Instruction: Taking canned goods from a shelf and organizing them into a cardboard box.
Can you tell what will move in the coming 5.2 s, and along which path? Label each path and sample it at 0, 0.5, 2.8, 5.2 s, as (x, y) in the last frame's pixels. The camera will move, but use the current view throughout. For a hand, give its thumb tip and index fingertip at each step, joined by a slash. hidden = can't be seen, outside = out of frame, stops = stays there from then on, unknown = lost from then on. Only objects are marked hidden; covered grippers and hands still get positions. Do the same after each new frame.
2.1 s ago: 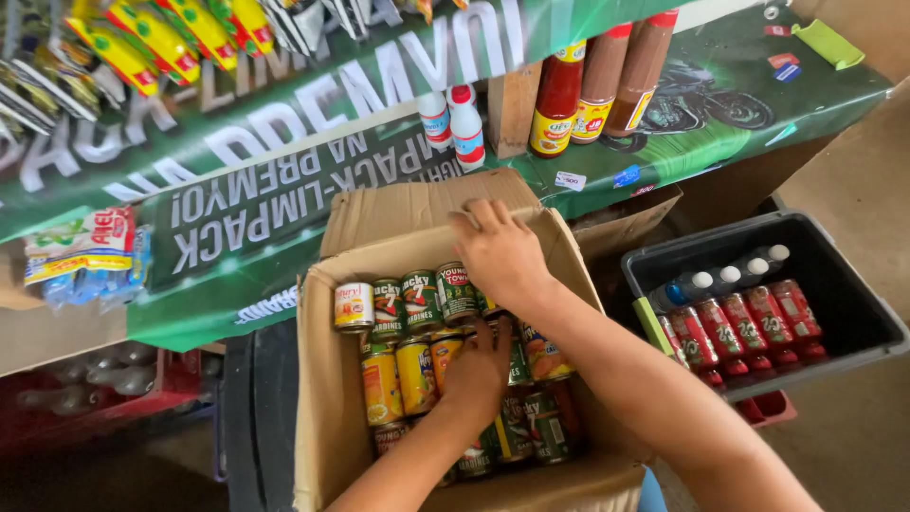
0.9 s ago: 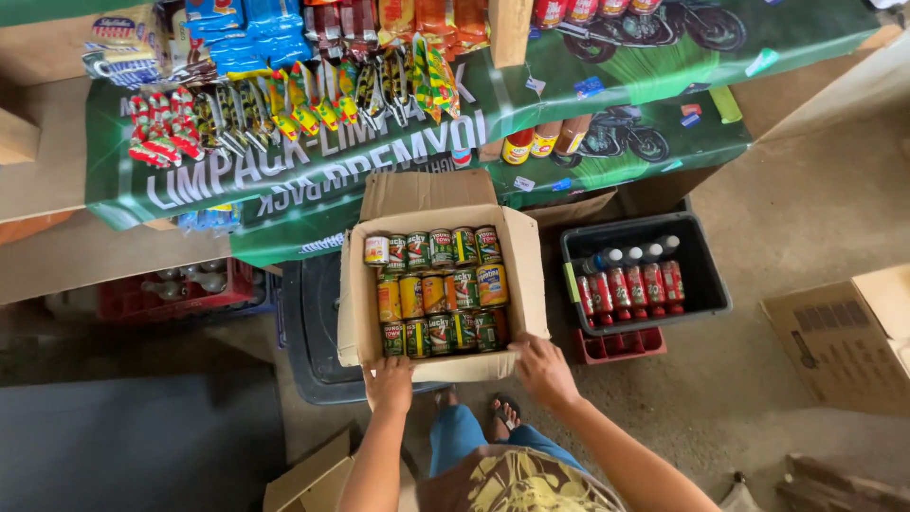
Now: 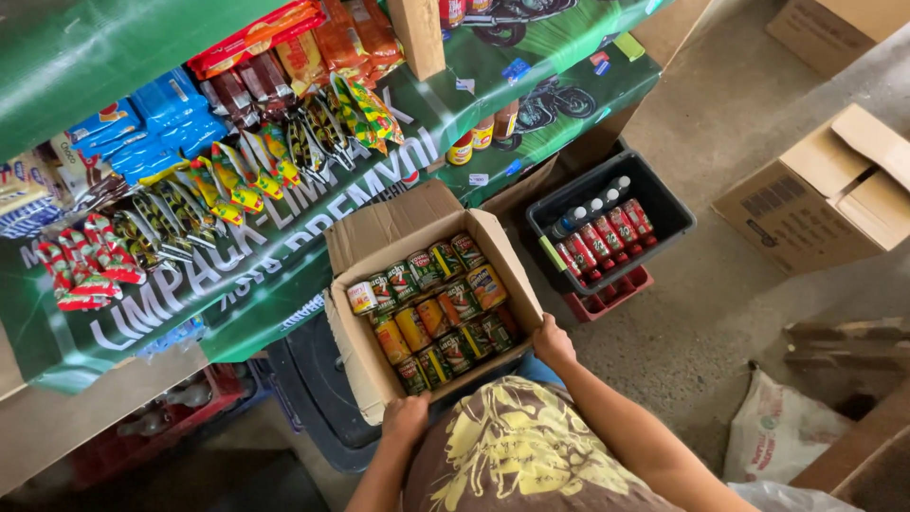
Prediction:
open cardboard box: (429, 306) (431, 308) (429, 323) (437, 329)
right hand: (536, 328)/(542, 317) (536, 319)/(536, 308) (541, 337)/(542, 323) outside

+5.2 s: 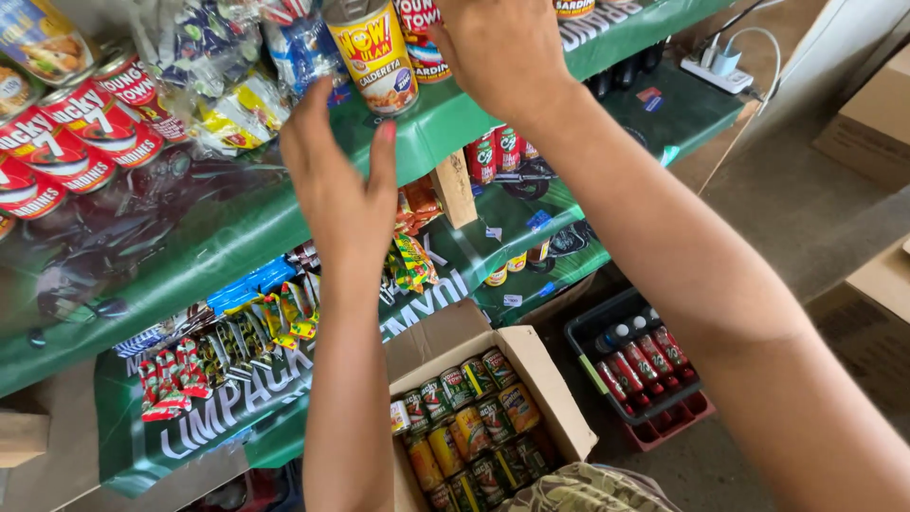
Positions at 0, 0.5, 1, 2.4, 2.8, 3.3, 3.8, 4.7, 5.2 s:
yellow Wow Ulam can: (375, 60) (371, 66) (410, 330) (444, 434) (450, 444) stops
red Young's Town sardine can: (424, 38) (443, 76) (552, 339) (527, 462) (496, 457) (417, 449) (420, 449) (425, 456) (425, 456)
green Lucky 7 sardine can: hidden hidden hidden hidden hidden hidden hidden (503, 49) outside
left hand: (383, 129)/(320, 79) (403, 81)/(329, 40) (425, 345)/(387, 314) (453, 432)/(426, 424) (512, 474)/(490, 434) (436, 448)/(405, 451) (440, 455)/(411, 451) (491, 254)/(481, 207) (493, 10)/outside
right hand: (430, 36)/(444, 7) (455, 119)/(456, 84) (573, 337)/(582, 303) (524, 453)/(532, 426) (493, 461)/(503, 429) (521, 507)/(518, 471) outside/(522, 490) (549, 426)/(544, 408) (632, 384)/(622, 369)

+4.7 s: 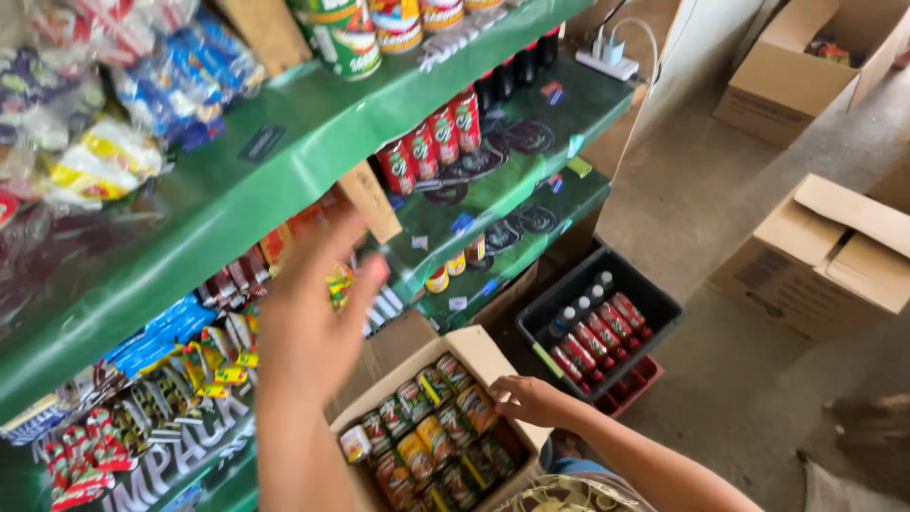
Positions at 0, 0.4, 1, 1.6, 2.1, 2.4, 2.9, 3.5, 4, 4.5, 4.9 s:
green Lucky 7 sardine can: (346, 38) outside (359, 121) (435, 380) (394, 434) (390, 480) (399, 479) (465, 423) (494, 415) (492, 422) (491, 413)
red Young's Town sardine can: (397, 23) (397, 23) (397, 23) outside (472, 192) (520, 277) (547, 373) (559, 389) (581, 382) (571, 379) (536, 386)
left hand: (380, 264)/(358, 216) outside (392, 125)/(324, 139) (457, 378)/(413, 384) (408, 424)/(363, 438) (396, 463)/(357, 472) (417, 477)/(389, 474) (478, 428)/(448, 416) (500, 403)/(469, 412) (496, 417)/(479, 419) (512, 416)/(494, 397)
right hand: (498, 409)/(493, 392) (573, 353)/(564, 339) (549, 159)/(538, 135) outside unknown

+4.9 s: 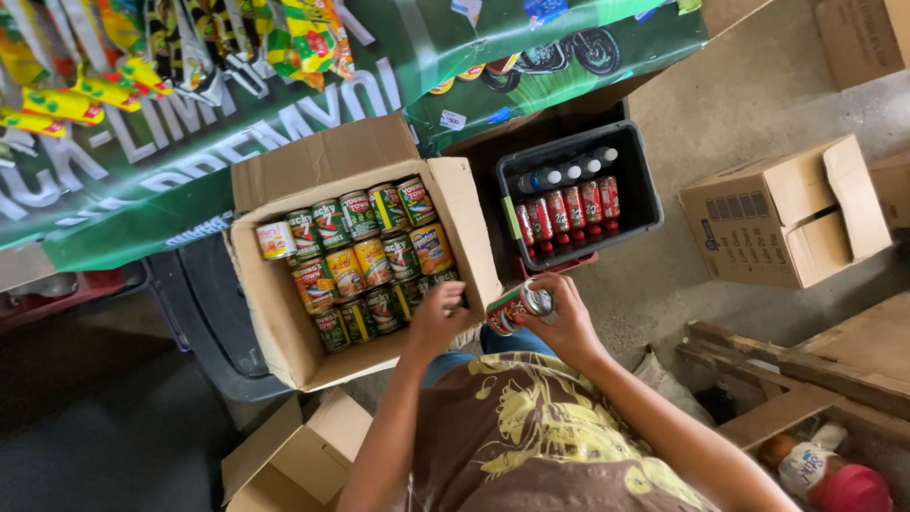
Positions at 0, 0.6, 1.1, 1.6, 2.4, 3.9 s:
red Young's Town sardine can: (518, 307) (417, 293) (418, 299) (423, 320) stops
left hand: (470, 315)/(457, 287) (435, 301)/(399, 286) (435, 302)/(395, 289) (413, 321)/(386, 301) unknown
right hand: (518, 318)/(533, 286) (499, 323)/(501, 296) (528, 320)/(525, 306) (590, 198)/(584, 183) unknown

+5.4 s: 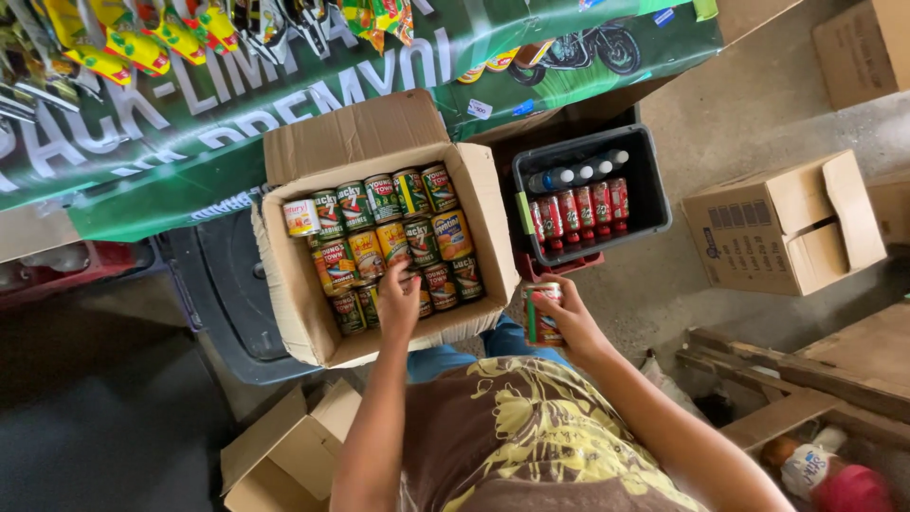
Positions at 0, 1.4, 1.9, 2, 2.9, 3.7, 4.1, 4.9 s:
red Young's Town sardine can: (543, 313) (388, 297) (405, 300) stops
yellow Wow Ulam can: hidden hidden hidden hidden outside outside outside (577, 192)
left hand: (420, 279)/(403, 265) (392, 289)/(369, 283) (361, 258)/(357, 249) (353, 238)/(347, 227) unknown
right hand: (539, 294)/(540, 279) (517, 299)/(510, 290) (583, 185)/(574, 174) (649, 129)/(639, 116) unknown

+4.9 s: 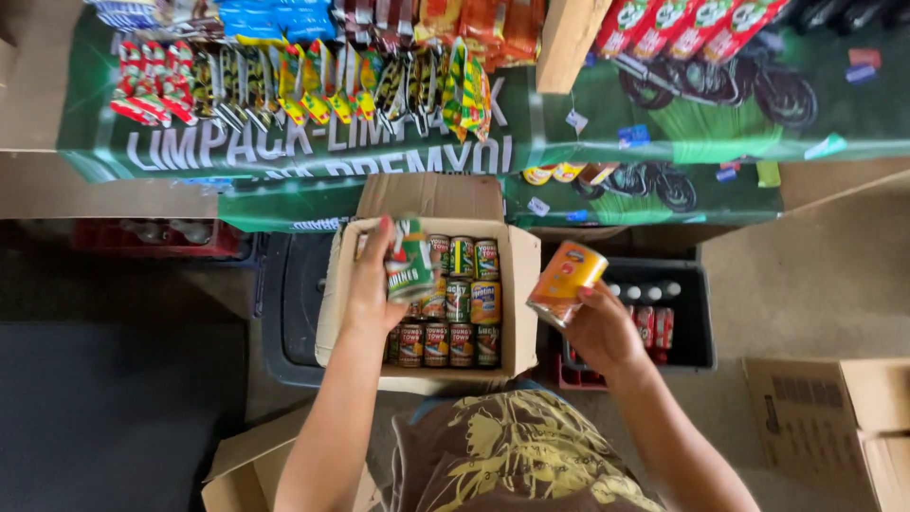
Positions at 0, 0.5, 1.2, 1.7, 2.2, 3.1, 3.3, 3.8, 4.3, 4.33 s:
green Lucky 7 sardine can: (408, 260) (390, 318) (395, 322) (396, 331) (365, 324) hidden hidden hidden hidden hidden
yellow Wow Ulam can: (566, 283) (521, 357) (522, 362) (513, 361) (477, 337) (376, 278) (372, 282) (366, 287) stops
left hand: (382, 224)/(406, 221) (406, 319)/(390, 301) (403, 333)/(377, 304) (402, 331)/(394, 316) (465, 327)/(470, 312) (396, 293)/(363, 288) (391, 294)/(375, 299) (385, 295)/(383, 294) (382, 271)/(375, 262) (383, 270)/(376, 260)
right hand: (592, 292)/(575, 268) (525, 350)/(525, 341) (526, 357)/(532, 352) (516, 357)/(522, 347) (481, 338)/(491, 323) (514, 356)/(509, 347) (515, 356)/(510, 349) (507, 340)/(503, 329) (625, 261)/(623, 240) (651, 251)/(650, 225)

